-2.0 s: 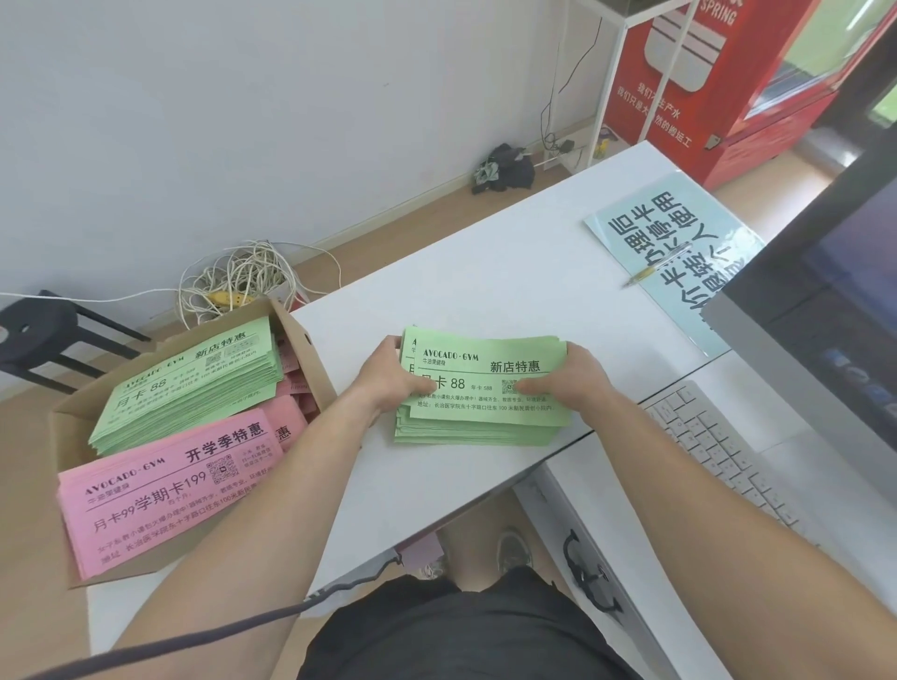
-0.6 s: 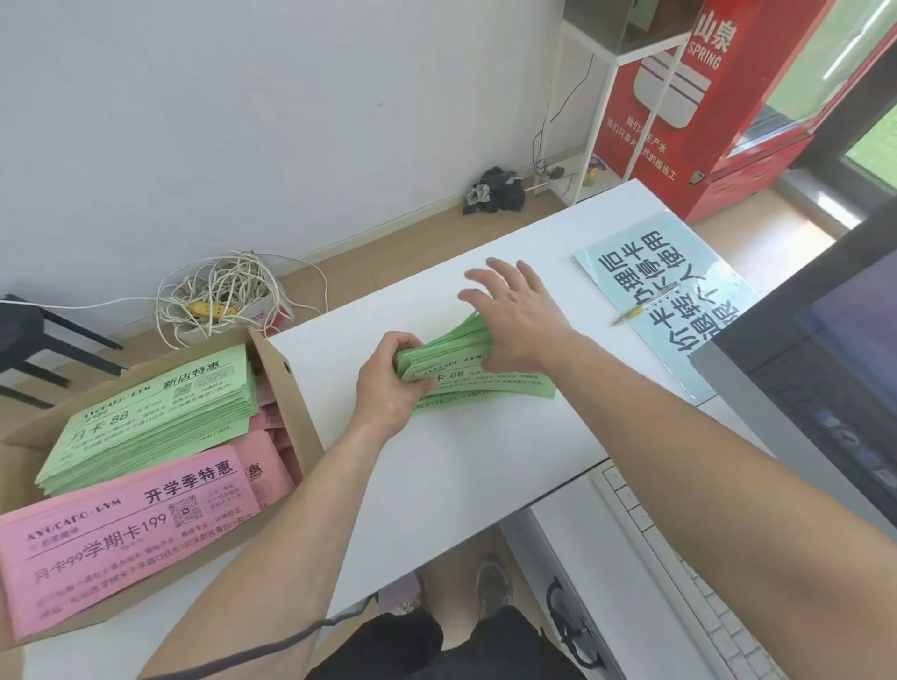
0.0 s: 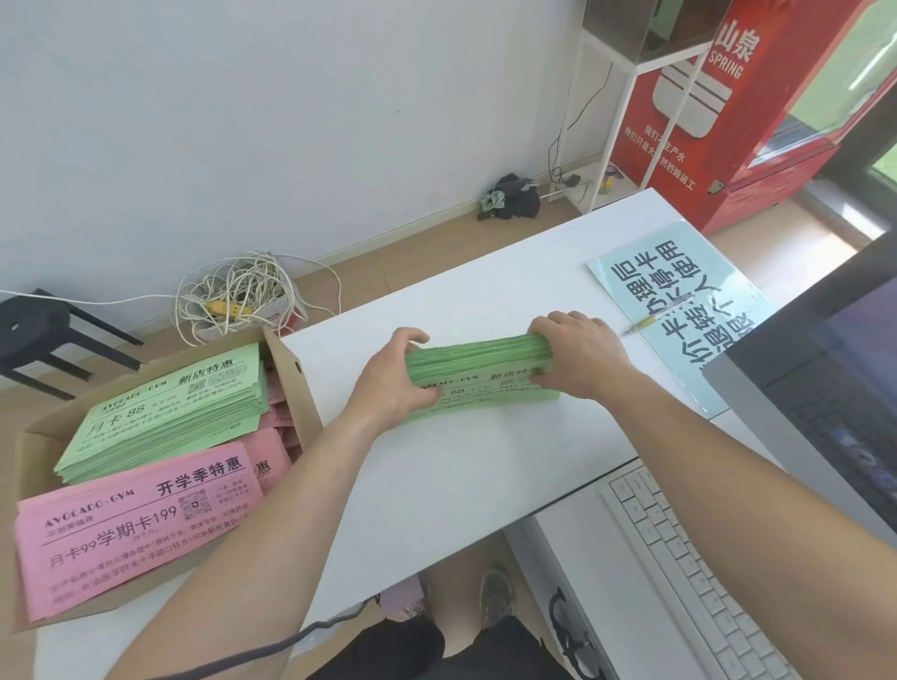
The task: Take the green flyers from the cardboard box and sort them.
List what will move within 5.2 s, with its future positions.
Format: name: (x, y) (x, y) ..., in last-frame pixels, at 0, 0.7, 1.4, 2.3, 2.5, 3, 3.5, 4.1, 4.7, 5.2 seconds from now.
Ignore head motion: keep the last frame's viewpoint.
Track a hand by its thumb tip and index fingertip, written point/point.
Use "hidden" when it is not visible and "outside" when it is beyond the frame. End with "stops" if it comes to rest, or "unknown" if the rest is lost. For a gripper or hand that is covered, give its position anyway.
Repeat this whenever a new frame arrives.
thick stack of green flyers: (478, 369) (481, 369) (483, 364) (466, 403) (468, 408) (470, 427) (470, 429) (475, 427) (479, 426) (465, 421)
loose green 365 flyer: (467, 404) (467, 404) (467, 404) (467, 404) (467, 404) (456, 394) (441, 370) (408, 372) (412, 370) (428, 364)
left hand: (439, 392)/(427, 344) (446, 391)/(421, 356) (431, 384)/(414, 353) (411, 417)/(405, 395) (412, 423)/(405, 401) (403, 371)/(389, 368) (405, 381)/(404, 359) (387, 387)/(381, 358) (385, 385)/(382, 351) (392, 351)/(405, 347)
right hand: (531, 373)/(531, 336) (530, 384)/(537, 345) (527, 381)/(539, 349) (513, 413)/(520, 382) (514, 417)/(523, 384) (521, 434)/(531, 388) (525, 435)/(534, 396) (526, 436)/(537, 394) (531, 437)/(543, 395) (520, 417)/(527, 378)

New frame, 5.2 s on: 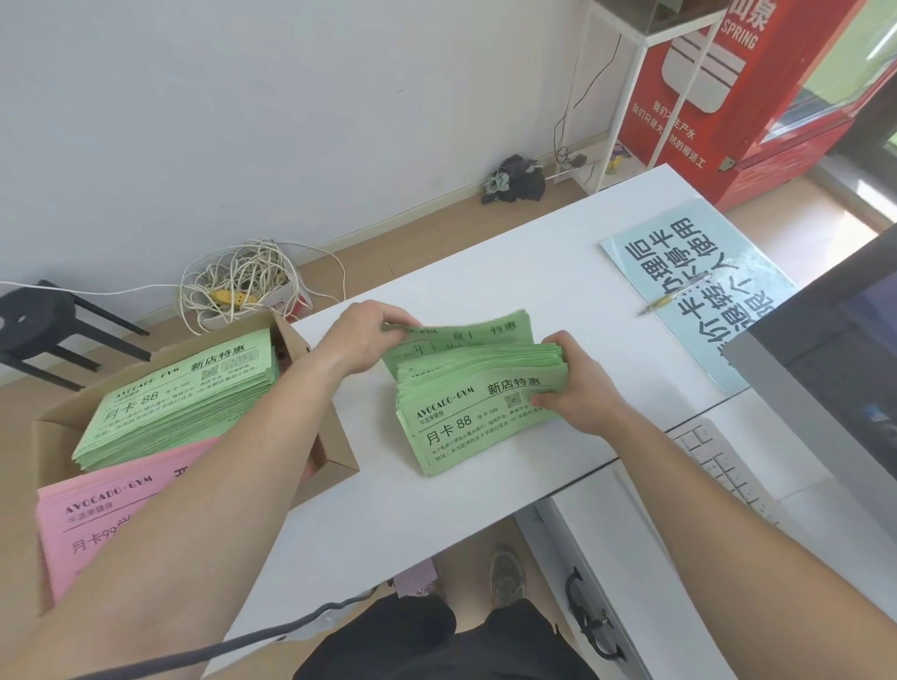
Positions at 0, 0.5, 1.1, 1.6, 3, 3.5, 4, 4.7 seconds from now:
thick stack of green flyers: (481, 404) (481, 409) (492, 408) (484, 384) (481, 379) (479, 389) stops
left hand: (405, 334)/(418, 330) (415, 355)/(438, 355) (416, 372)/(417, 366) (398, 369)/(418, 369) (430, 390)/(398, 351) (506, 346)/(486, 361) (489, 374)/(483, 379) (478, 375)/(480, 376)
right hand: (536, 399)/(543, 359) (533, 400)/(542, 362) (543, 407)/(562, 359) (529, 393)/(540, 365) (510, 376)/(536, 353) (535, 349)/(501, 357) (558, 357)/(539, 366) (584, 374)/(584, 366)

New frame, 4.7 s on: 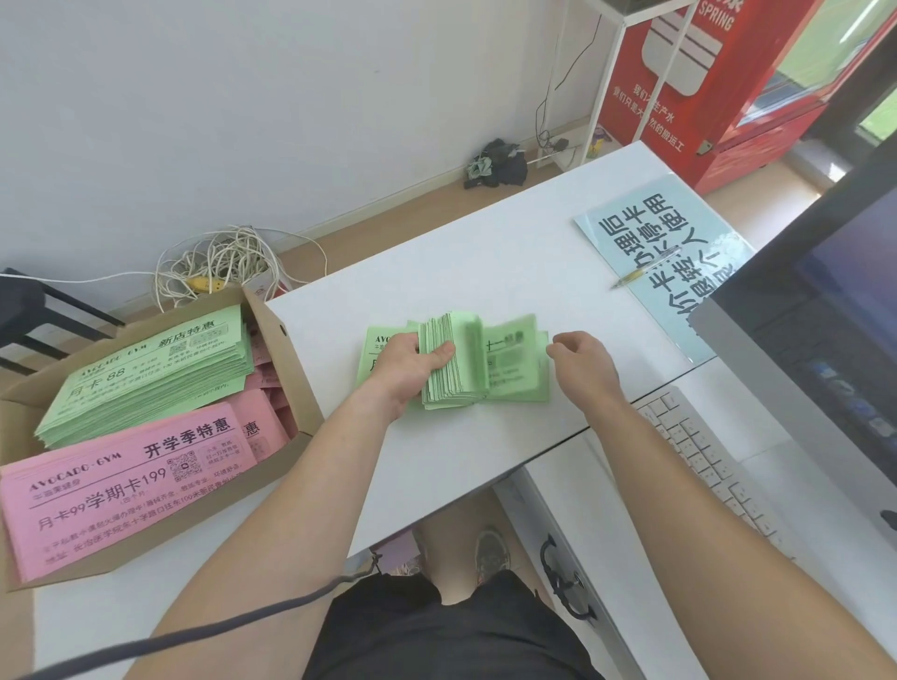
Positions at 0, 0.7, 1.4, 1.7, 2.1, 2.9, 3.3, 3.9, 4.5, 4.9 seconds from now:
left hand: (452, 347)/(454, 348) (447, 354)/(457, 348) (460, 349)/(450, 348) (451, 352)/(450, 348) (446, 354)/(454, 346) (440, 355)/(455, 343) (444, 355)/(464, 341) (429, 347)/(429, 326) (481, 388)/(472, 347) (493, 382)/(487, 362)
right hand: (556, 345)/(556, 338) (557, 352)/(553, 345) (552, 360)/(552, 348) (549, 361)/(550, 349) (546, 364)/(548, 349) (543, 370)/(544, 354) (544, 375)/(544, 360) (519, 364)/(533, 334) (491, 395)/(512, 339) (532, 369)/(518, 372)

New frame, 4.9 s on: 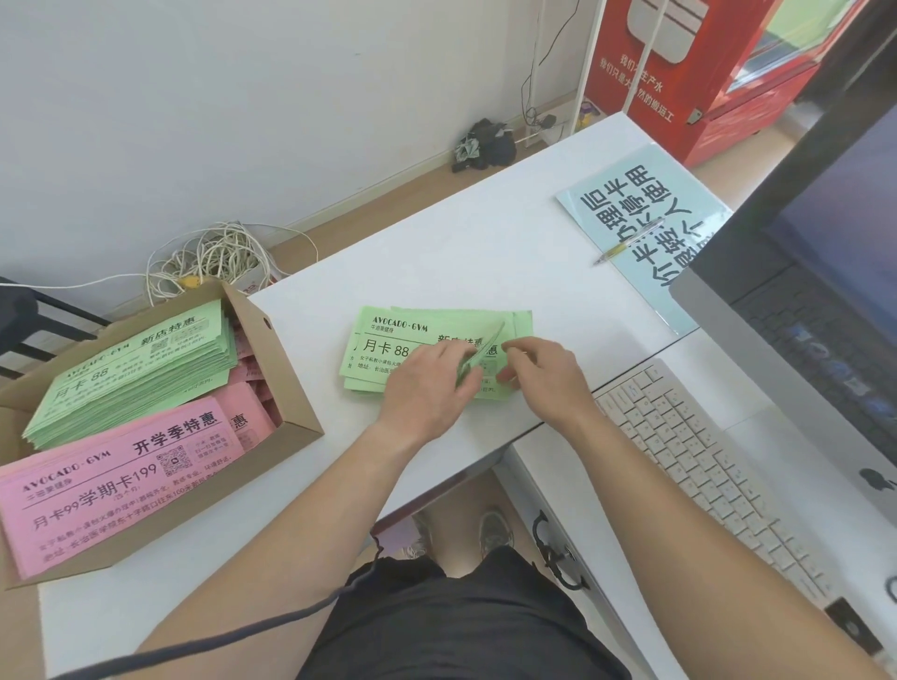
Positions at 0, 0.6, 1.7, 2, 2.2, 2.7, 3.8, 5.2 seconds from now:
bundle of green 88 flyers: (425, 344) (432, 297) (410, 260) stops
bundle of green 199 flyers: hidden hidden hidden hidden hidden hidden (449, 407) (421, 363)
left hand: (474, 363)/(469, 344) (419, 361)/(367, 269) (460, 409)/(458, 331) (446, 416)/(461, 363) (437, 432)/(461, 385) (441, 426)/(457, 394) (417, 399)/(407, 373) (422, 350)/(444, 349)
right hand: (513, 349)/(500, 352) (508, 288)/(486, 273) (510, 346)/(508, 317) (502, 382)/(517, 347) (510, 384)/(517, 362) (505, 356)/(509, 351) (510, 389)/(508, 382) (485, 358)/(463, 335)

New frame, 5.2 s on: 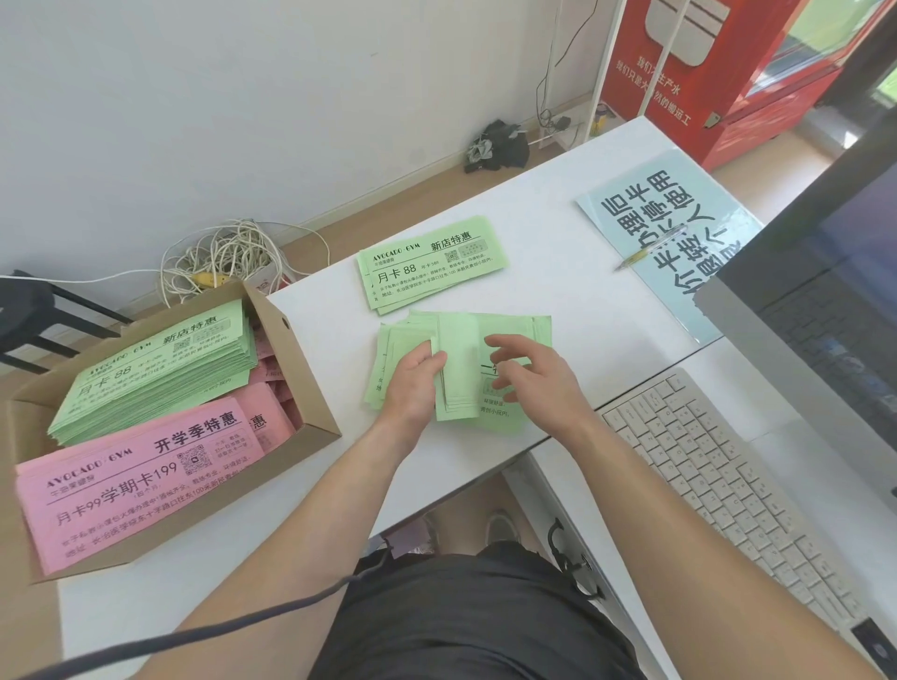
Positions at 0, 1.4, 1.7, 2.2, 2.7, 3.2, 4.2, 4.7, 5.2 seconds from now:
bundle of green 199 flyers: (442, 367) (444, 360) (445, 368) (436, 379) (417, 365) (426, 370) (438, 369) (452, 367) (451, 372)
left hand: (443, 354)/(464, 354) (419, 345)/(432, 330) (431, 347)/(452, 339) (448, 356)/(443, 351) (413, 349)/(407, 349) (427, 348)/(425, 354) (425, 345)/(417, 325) (474, 348)/(449, 343) (475, 357)/(444, 319)
right hand: (506, 364)/(485, 340) (523, 368)/(524, 357) (493, 362)/(489, 346) (481, 383)/(458, 359) (505, 366)/(486, 353) (465, 335)/(472, 356) (487, 332)/(499, 354) (487, 347)/(472, 350) (496, 338)/(488, 353)

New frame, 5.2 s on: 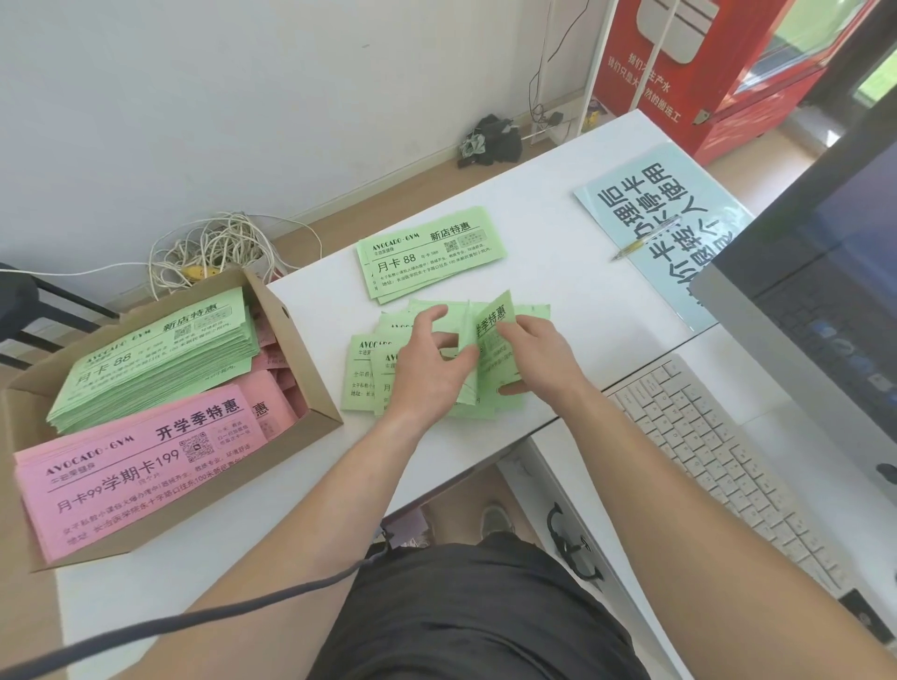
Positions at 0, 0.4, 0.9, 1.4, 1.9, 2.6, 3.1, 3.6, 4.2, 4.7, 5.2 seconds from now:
thick stack of green flyers: (474, 395) (474, 395) (474, 395) (474, 395) (474, 395) (474, 395) (442, 343) (453, 353) (448, 361) (445, 370) (448, 353)
bundle of green 199 flyers: (455, 358) (456, 349) (441, 300) (447, 313) (450, 313) (429, 249) stops
left hand: (478, 343)/(448, 307) (412, 354)/(400, 307) (375, 324)/(369, 300) (395, 342)/(391, 317) (393, 331)/(388, 306) (380, 258)/(363, 243) (403, 364)/(353, 331) (405, 349)/(366, 317) (410, 382)/(382, 345) (447, 407)/(405, 321) (444, 401)/(415, 318)
right hand: (499, 325)/(491, 340) (511, 345)/(491, 333) (501, 300)/(490, 283) (496, 334)/(492, 322) (505, 328)/(493, 316) (480, 232)/(482, 210) (470, 360)/(512, 288) (477, 375)/(510, 306) (484, 384)/(497, 307) (461, 380)/(459, 302) (452, 340)/(444, 305)

